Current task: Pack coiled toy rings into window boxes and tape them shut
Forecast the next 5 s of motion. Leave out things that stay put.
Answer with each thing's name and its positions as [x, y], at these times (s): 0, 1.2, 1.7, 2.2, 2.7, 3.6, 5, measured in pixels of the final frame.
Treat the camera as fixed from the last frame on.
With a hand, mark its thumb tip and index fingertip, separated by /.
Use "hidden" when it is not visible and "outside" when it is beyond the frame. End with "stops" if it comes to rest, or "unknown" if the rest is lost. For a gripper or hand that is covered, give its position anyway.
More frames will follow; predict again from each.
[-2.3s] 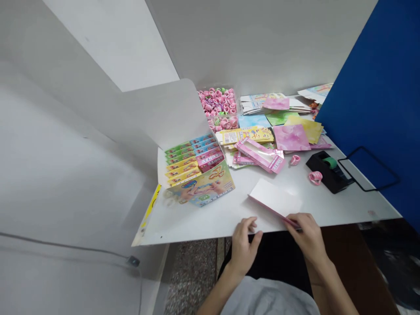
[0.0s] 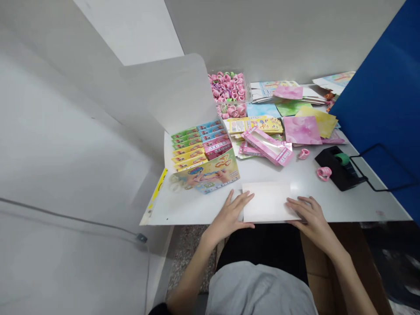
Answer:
pink and white card insert: [266, 202] [276, 203] [281, 197] [281, 196] [282, 202] [282, 205] [285, 201]
left hand: [255, 223]/[254, 194] [256, 196]/[253, 181] [268, 191]/[263, 176] [266, 187]/[264, 180] [273, 199]/[267, 191] [271, 227]/[279, 211] [282, 202]/[278, 191]
right hand: [289, 217]/[285, 204] [294, 201]/[293, 184] [291, 189]/[290, 180] [291, 182]/[292, 179] [293, 193]/[291, 188] [300, 219]/[293, 216] [285, 212]/[293, 184]

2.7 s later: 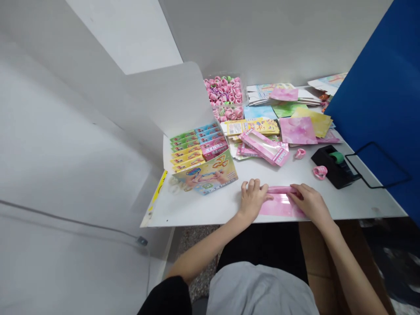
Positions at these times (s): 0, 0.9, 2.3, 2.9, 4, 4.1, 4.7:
pink and white card insert: [280, 201] [280, 204] [282, 200] [310, 213] [323, 219] [320, 222] [300, 224]
pink window box: [264, 148] [264, 148] [264, 148] [264, 148] [283, 198] [281, 203] [255, 216]
left hand: [271, 198]/[265, 190] [270, 226]/[276, 210] [278, 200]/[275, 190] [286, 178]/[291, 166] [296, 230]/[292, 183] [292, 233]/[290, 189] [275, 236]/[282, 205]
right hand: [290, 191]/[289, 187] [298, 217]/[291, 214] [282, 210]/[289, 182] [302, 210]/[318, 191] [310, 220]/[308, 189] [307, 224]/[299, 192] [299, 233]/[282, 194]

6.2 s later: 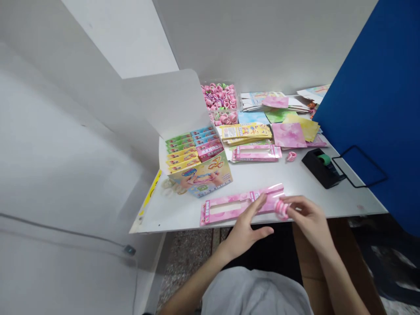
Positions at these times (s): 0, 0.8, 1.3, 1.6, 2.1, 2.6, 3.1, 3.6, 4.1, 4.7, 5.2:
pink coiled toy ring: [282, 208] [260, 215] [261, 223] [258, 214] [273, 212] [268, 214] [266, 208] [268, 212] [270, 213] [273, 214] [274, 212]
left hand: [273, 230]/[267, 198] [256, 213]/[242, 212] [255, 216]/[252, 215] [239, 211]/[248, 209] [254, 210]/[256, 212] [259, 234]/[267, 232] [242, 207]/[242, 204] [248, 209]/[250, 204] [249, 209]/[255, 208] [258, 214]/[260, 210] [259, 218]/[259, 210]
right hand: [286, 205]/[284, 204] [281, 216]/[273, 225] [266, 225]/[262, 213] [272, 217]/[271, 221] [300, 207]/[295, 216] [278, 207]/[279, 211] [291, 205]/[290, 198] [292, 206]/[287, 204] [288, 208]/[286, 209] [296, 208]/[288, 208] [289, 216]/[285, 209]

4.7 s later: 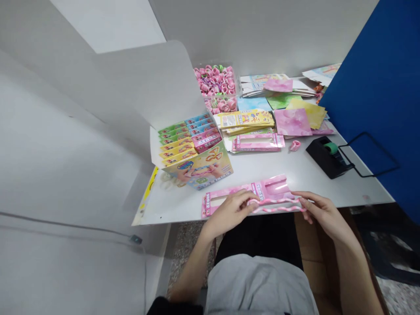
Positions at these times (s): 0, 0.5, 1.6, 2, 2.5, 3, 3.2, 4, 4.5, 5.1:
pink and white card insert: [275, 189] [275, 189] [275, 189] [275, 189] [291, 205] [292, 207] [293, 210] [256, 204] [268, 189] [258, 193]
pink window box: [232, 199] [232, 199] [239, 202] [241, 204] [245, 208] [242, 210] [240, 207] [254, 206] [267, 191] [256, 195]
pink coiled toy ring: [276, 206] [276, 204] [293, 194] [292, 197] [290, 201] [290, 204] [291, 206] [245, 201] [266, 186] [257, 194]
left hand: [260, 206]/[261, 202] [260, 209]/[260, 201] [270, 212]/[268, 185] [272, 216]/[269, 188] [276, 219]/[273, 190] [274, 224]/[272, 193] [270, 220]/[273, 190] [281, 213]/[293, 195] [256, 202]/[251, 194] [243, 180]/[238, 179]
right hand: [299, 200]/[290, 199] [292, 207]/[288, 200] [312, 186]/[310, 188] [300, 190]/[302, 187] [297, 195]/[298, 193] [292, 199]/[296, 199] [294, 199]/[294, 199] [283, 208]/[282, 206] [290, 203]/[288, 197] [283, 210]/[276, 204]

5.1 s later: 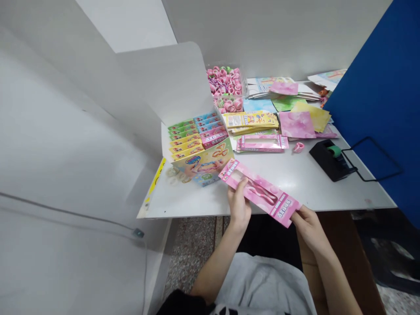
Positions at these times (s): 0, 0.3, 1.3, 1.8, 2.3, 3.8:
pink and white card insert: [262, 190] [264, 188] [254, 193] [258, 195] [254, 193] [298, 219]
pink window box: [260, 192] [261, 191] [251, 194] [256, 196] [251, 194] [302, 228]
pink coiled toy ring: [261, 192] [262, 191] [255, 194] [257, 195] [251, 193] [294, 217]
left hand: [247, 177]/[242, 177] [249, 177]/[243, 174] [237, 195]/[246, 171] [243, 197]/[250, 174] [235, 192]/[244, 171] [255, 187]/[299, 200]
right hand: [285, 209]/[279, 203] [289, 205]/[279, 201] [288, 209]/[280, 209] [286, 215]/[273, 210] [276, 212]/[272, 220] unknown

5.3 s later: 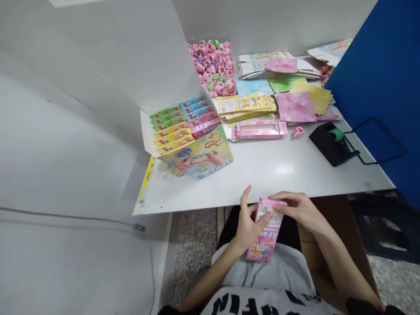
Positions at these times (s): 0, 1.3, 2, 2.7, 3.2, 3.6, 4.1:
pink and white card insert: hidden hidden hidden [268, 197] [268, 175] [267, 172] [267, 172]
pink window box: [266, 230] [263, 238] [275, 229] [274, 209] [270, 179] stops
pink coiled toy ring: hidden hidden hidden [263, 192] [266, 173] stops
left hand: [271, 214]/[254, 190] [275, 249]/[282, 231] [281, 219]/[272, 202] [274, 231]/[284, 235] [285, 205]/[290, 192] [282, 197]/[289, 189] [282, 197]/[288, 188]
right hand: [273, 209]/[269, 200] [277, 217]/[270, 212] [280, 211]/[276, 206] [365, 158]/[360, 153] [349, 143]/[350, 148] [355, 148]/[360, 153] unknown

